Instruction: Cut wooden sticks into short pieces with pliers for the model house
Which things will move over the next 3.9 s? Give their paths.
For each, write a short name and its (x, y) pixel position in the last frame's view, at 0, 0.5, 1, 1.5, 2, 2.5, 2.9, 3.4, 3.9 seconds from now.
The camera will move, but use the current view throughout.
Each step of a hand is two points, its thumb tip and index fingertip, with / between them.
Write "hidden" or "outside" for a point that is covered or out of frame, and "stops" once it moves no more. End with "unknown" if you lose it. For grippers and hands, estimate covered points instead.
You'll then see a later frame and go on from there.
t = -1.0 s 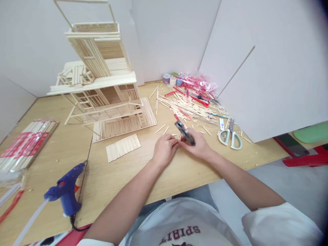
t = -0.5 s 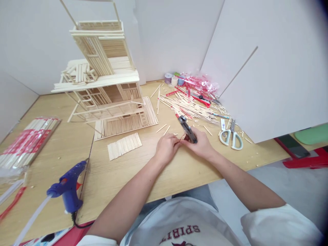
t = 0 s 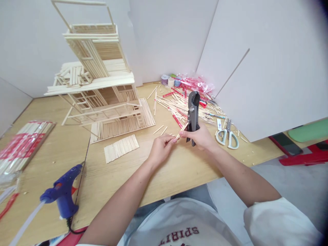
black cutting pliers: (193, 118) (192, 128) (193, 137) (193, 137) (196, 138) (207, 126) (198, 110) (182, 103) (183, 105)
thin wooden stick: (181, 131) (174, 128) (175, 132) (175, 132) (180, 133) (164, 132) stops
left hand: (177, 139)/(179, 142) (171, 135)/(172, 139) (172, 137)/(171, 140) (172, 137)/(170, 140) (176, 139)/(173, 142) (168, 135)/(166, 138) (158, 135)/(156, 137) (162, 137)/(159, 138) (160, 136)/(160, 137)
right hand: (178, 133)/(184, 131) (185, 138)/(189, 138) (188, 145)/(194, 149) (189, 145)/(196, 150) (192, 143)/(199, 150) (203, 135)/(209, 136) (198, 119)/(201, 116) (187, 111)/(188, 106) (193, 110)/(192, 108)

